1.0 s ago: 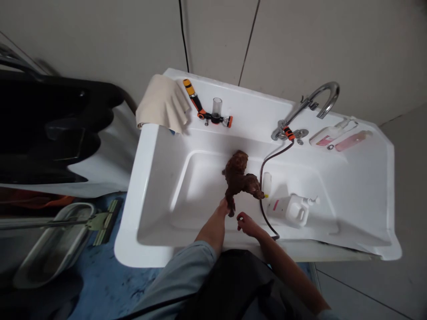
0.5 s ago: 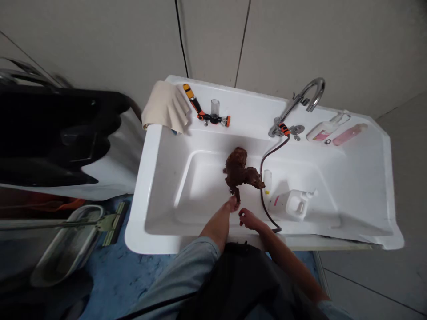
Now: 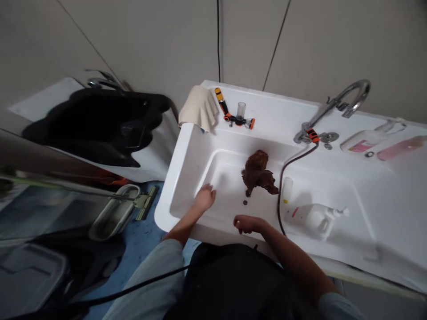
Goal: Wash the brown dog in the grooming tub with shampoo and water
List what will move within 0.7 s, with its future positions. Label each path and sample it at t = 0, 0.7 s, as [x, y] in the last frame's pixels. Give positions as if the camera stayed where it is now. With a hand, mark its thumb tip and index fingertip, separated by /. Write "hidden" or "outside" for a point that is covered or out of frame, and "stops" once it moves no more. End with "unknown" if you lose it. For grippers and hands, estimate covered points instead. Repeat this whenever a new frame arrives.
left hand: [213, 192]/[212, 190] [188, 179]/[185, 166]
right hand: [240, 231]/[236, 231] [211, 218]/[208, 216]

